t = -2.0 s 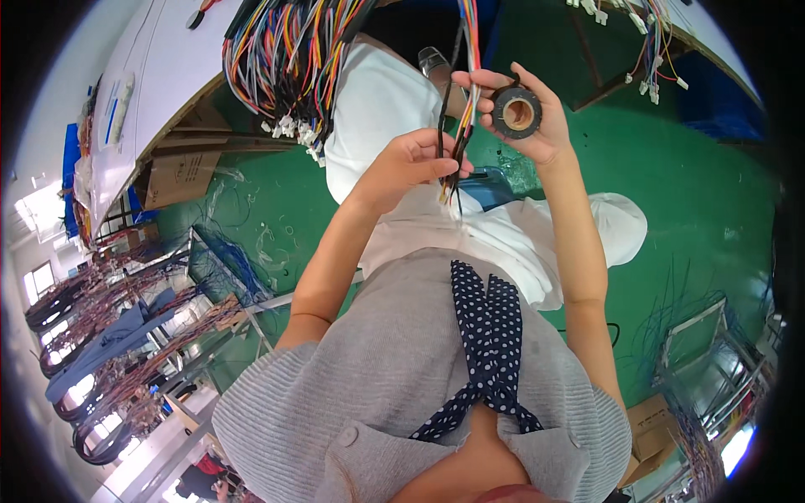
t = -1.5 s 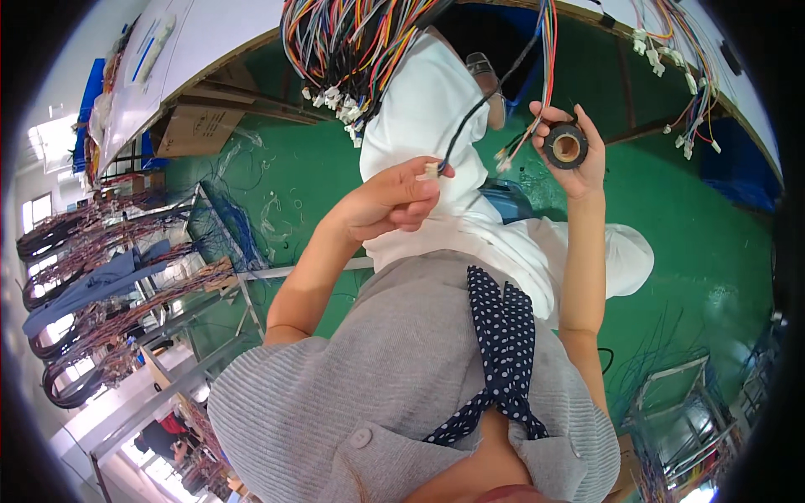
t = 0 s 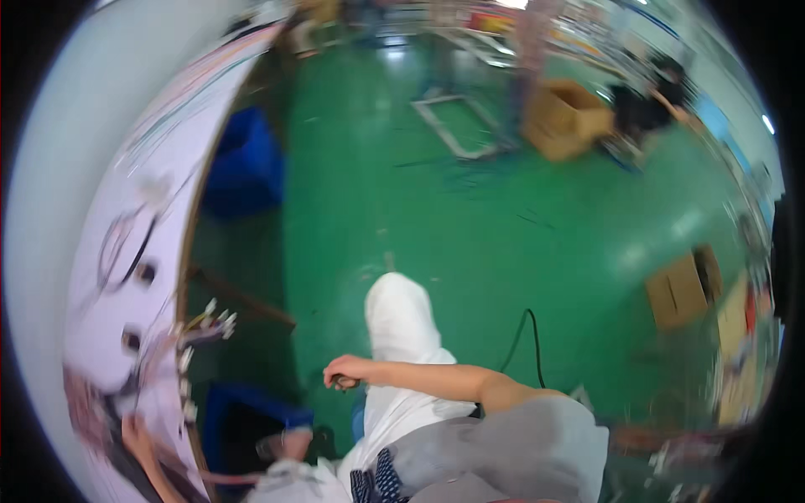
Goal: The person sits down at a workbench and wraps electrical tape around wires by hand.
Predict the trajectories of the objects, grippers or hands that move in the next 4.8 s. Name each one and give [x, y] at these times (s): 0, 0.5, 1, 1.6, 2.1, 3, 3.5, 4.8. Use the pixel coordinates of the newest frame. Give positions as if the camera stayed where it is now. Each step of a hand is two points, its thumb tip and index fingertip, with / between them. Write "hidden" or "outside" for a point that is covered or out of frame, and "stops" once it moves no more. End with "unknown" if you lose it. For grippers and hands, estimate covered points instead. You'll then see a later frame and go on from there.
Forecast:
black electrical tape roll: [345, 380] [338, 364] [314, 384] [267, 420] [290, 405] [298, 380] [279, 417] [285, 466]
multicolored wire harness with black sleeves: [189, 475] [166, 421] [194, 415] [225, 407] [227, 407] [231, 399] [223, 408] [202, 431]
left hand: [148, 409]/[144, 404] [239, 431]/[233, 436] [289, 430]/[287, 419] [153, 378]/[144, 378] [159, 383]/[144, 376] [308, 440]/[301, 441] [318, 448]/[307, 447] [291, 489]/[280, 487]
right hand: [330, 370]/[333, 380] [319, 345]/[328, 364] [237, 447]/[234, 442] [249, 422]/[253, 415] [276, 406]/[279, 407] [295, 398]/[293, 391] [279, 435]/[270, 431] [284, 470]/[274, 462]

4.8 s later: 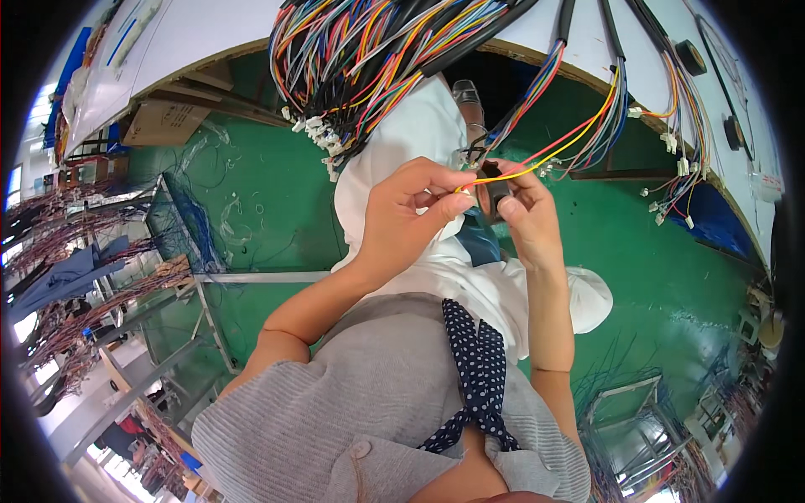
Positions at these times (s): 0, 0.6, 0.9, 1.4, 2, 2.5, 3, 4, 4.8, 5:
black electrical tape roll: [494, 192] [479, 193] [472, 207] [475, 214] [463, 220] hidden hidden hidden hidden hidden
multicolored wire harness with black sleeves: [601, 116] [584, 117] [578, 113] [558, 102] [556, 116] hidden hidden hidden hidden hidden
left hand: [465, 202]/[467, 178] [459, 190]/[458, 185] [452, 191]/[451, 187] [451, 204]/[449, 201] [457, 247]/[457, 246] [448, 232]/[453, 225] [536, 212]/[528, 226] [527, 160]/[516, 183] [563, 185]/[540, 207] [561, 215]/[527, 216]
right hand: [497, 201]/[492, 164] [474, 226]/[474, 171] [495, 253]/[480, 171] [473, 227]/[464, 202] [477, 262]/[442, 185] [518, 193]/[479, 196] [481, 161]/[463, 146] [519, 161]/[507, 143] [549, 185]/[537, 172] [517, 169]/[507, 160]

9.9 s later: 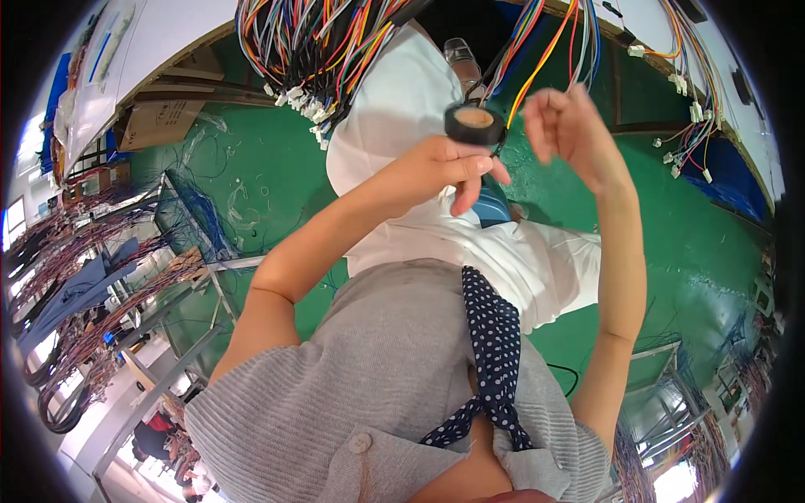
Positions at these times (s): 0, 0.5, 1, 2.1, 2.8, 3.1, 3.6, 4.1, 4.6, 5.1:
black electrical tape roll: [475, 124] [523, 132] [513, 122] [731, 249] [594, 217] [569, 226] [589, 142] [572, 213] [465, 140] [463, 155]
multicolored wire harness with black sleeves: [563, 38] [567, 50] [564, 49] [571, 59] [554, 68] [566, 86] [598, 49] [585, 40] [561, 36] [562, 44]
left hand: [489, 163]/[492, 182] [500, 141]/[504, 161] [501, 146]/[505, 162] [441, 153]/[454, 135] [512, 147]/[508, 136] [485, 185]/[485, 168] [441, 140]/[451, 117] [432, 101]/[434, 93] [432, 143]/[436, 129] [440, 144]/[438, 138]
right hand: [579, 88]/[517, 113] [521, 149]/[502, 130] [523, 145]/[500, 99] [729, 269]/[726, 244] [627, 218]/[591, 187] [571, 265]/[548, 180] [566, 168]/[576, 111] [546, 250]/[546, 154] [467, 159]/[452, 108] [464, 191]/[456, 129]

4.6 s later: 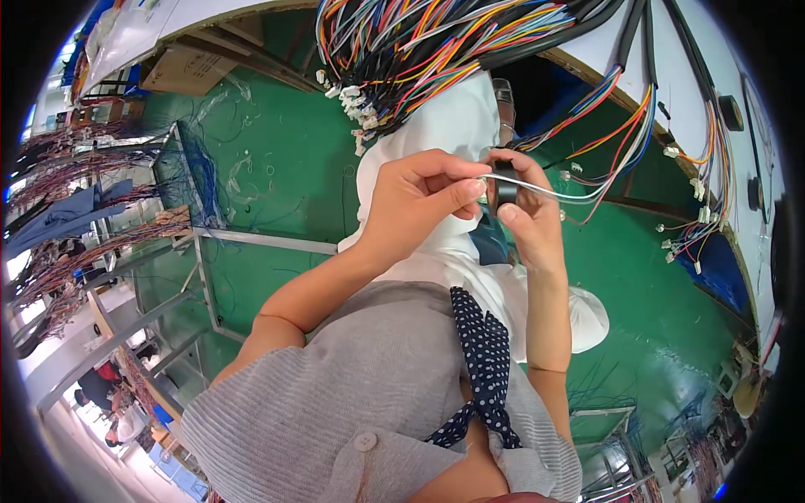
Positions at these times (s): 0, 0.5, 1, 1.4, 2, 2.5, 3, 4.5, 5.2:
black electrical tape roll: [503, 189] [497, 201] [477, 168] [502, 250] [483, 211] [481, 224] [497, 186] [514, 203] [506, 180]
multicolored wire harness with black sleeves: [629, 141] [627, 145] [628, 140] [611, 135] [601, 142] [594, 133] [588, 130] [581, 125] [578, 114]
left hand: [476, 184]/[482, 172] [481, 186]/[479, 180] [464, 194]/[461, 193] [454, 214]/[451, 214] [466, 217]/[465, 246] [455, 213]/[446, 252] [459, 214]/[446, 243] [481, 209]/[475, 236] [510, 186]/[518, 217]
right hand: [504, 209]/[496, 154] [488, 234]/[498, 176] [528, 210]/[526, 165] [525, 215]/[484, 218] [480, 241]/[456, 184] [481, 238]/[455, 175] [540, 220]/[501, 206] [503, 216]/[494, 197] [513, 199]/[490, 161]

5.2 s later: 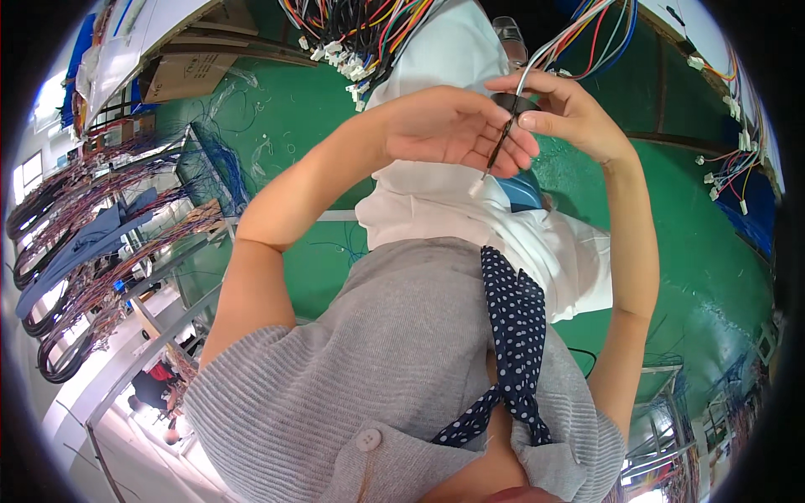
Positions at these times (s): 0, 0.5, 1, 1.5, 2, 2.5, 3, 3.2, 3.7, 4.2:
black electrical tape roll: [514, 108] [547, 138] [534, 126] [706, 251] [620, 196] [558, 181] [501, 158] [500, 157] [498, 154] [459, 125]
multicolored wire harness with black sleeves: [581, 31] [594, 42] [591, 37] [594, 38] [581, 30] [594, 43] stops
left hand: [517, 112]/[535, 148] [513, 127]/[510, 151] [510, 147]/[500, 163] [439, 112]/[448, 104] [529, 105]/[523, 71] [490, 154]/[494, 169] [491, 201]/[489, 188] [492, 200]/[488, 185] [489, 149]/[482, 166] [466, 155]/[474, 179]
right hand: [525, 127]/[495, 92] [537, 113]/[518, 117] [519, 134]/[508, 118] [733, 275]/[734, 258] [657, 174]/[636, 179] [579, 169]/[548, 152] [503, 192]/[483, 135] [504, 200]/[483, 134] [496, 196]/[489, 121] [547, 218]/[508, 112]

